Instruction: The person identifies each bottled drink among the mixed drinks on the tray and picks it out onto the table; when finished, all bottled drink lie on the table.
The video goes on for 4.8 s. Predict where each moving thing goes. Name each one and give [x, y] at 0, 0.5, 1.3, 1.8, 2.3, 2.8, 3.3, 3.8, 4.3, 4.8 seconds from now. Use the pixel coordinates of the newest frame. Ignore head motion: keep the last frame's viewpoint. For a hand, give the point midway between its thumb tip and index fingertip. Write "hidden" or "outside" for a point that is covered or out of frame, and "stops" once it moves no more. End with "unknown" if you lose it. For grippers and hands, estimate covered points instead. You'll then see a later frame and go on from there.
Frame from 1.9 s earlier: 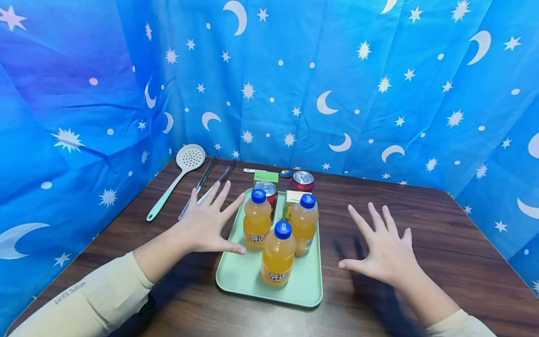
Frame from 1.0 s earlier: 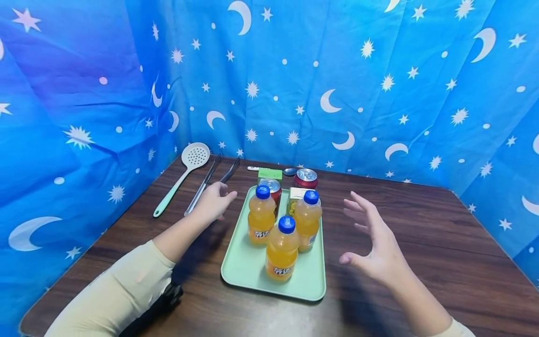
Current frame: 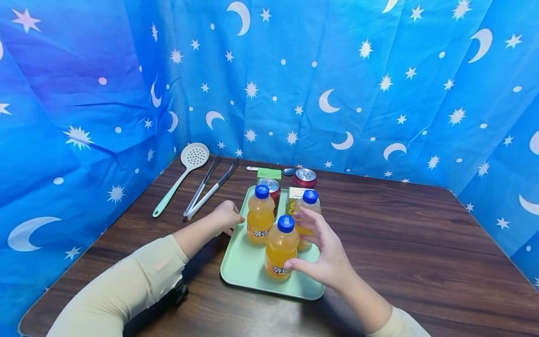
orange soda bottle with blue cap: [281, 248] [281, 248] [281, 247] [283, 248] [296, 248] [313, 248] [334, 246] [352, 239] [367, 228] [370, 215]
right hand: [295, 232] [284, 235] [280, 238] [282, 237] [296, 235] [314, 236] [336, 231] [355, 224] [372, 213] [374, 202]

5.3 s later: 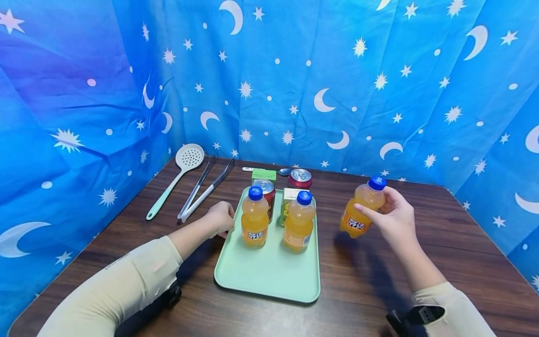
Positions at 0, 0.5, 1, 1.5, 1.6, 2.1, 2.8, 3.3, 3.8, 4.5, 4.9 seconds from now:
orange soda bottle with blue cap: [363, 208] [359, 201] [354, 196] stops
right hand: [368, 195] [364, 188] [359, 183] [358, 181] [358, 181] [355, 181] [355, 183] [363, 188] [369, 196] [367, 202] [362, 206]

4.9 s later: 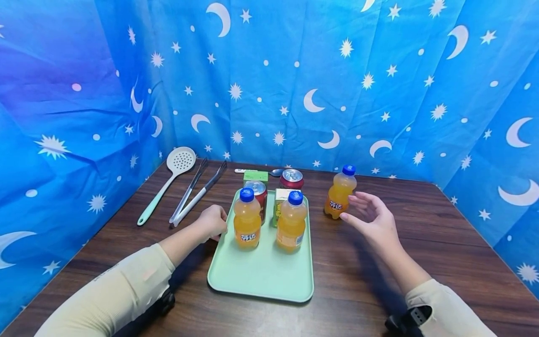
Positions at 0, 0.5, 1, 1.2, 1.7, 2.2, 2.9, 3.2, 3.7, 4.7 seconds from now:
right hand: [352, 204] [343, 206] [332, 209] [327, 210] [314, 212] [307, 213] [300, 214] [297, 213] stops

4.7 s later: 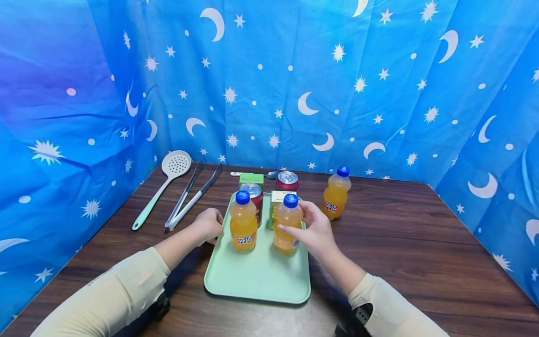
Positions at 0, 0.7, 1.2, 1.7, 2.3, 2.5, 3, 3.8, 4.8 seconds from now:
orange soda bottle with blue cap: [288, 225] [297, 221] [306, 222] [321, 223] [336, 224] [339, 223] [344, 223] stops
right hand: [290, 212] [301, 212] [311, 212] [326, 212] [341, 211] [345, 211] [351, 211] [352, 214] [363, 216]

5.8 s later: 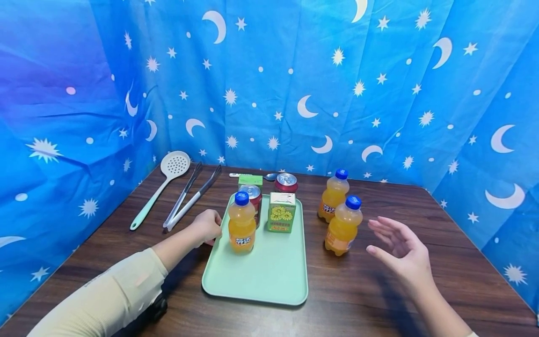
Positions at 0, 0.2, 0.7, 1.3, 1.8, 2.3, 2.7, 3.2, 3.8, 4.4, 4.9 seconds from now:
right hand: [377, 233] [371, 234] [348, 237] [323, 230] [305, 225] [289, 223] [278, 219] [267, 215] [255, 210] [249, 208] [245, 210]

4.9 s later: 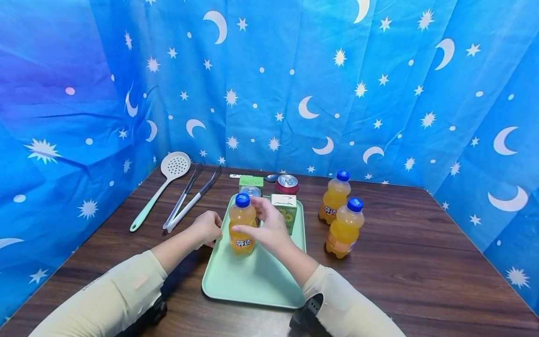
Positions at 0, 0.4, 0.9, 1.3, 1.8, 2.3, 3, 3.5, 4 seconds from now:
orange soda bottle with blue cap: [243, 226] [243, 225] [245, 224] [250, 222] [261, 224] [274, 227] [303, 235] [324, 245] [340, 254]
right hand: [246, 212] [244, 211] [247, 210] [254, 208] [265, 209] [278, 212] [309, 222] [333, 232] [351, 241]

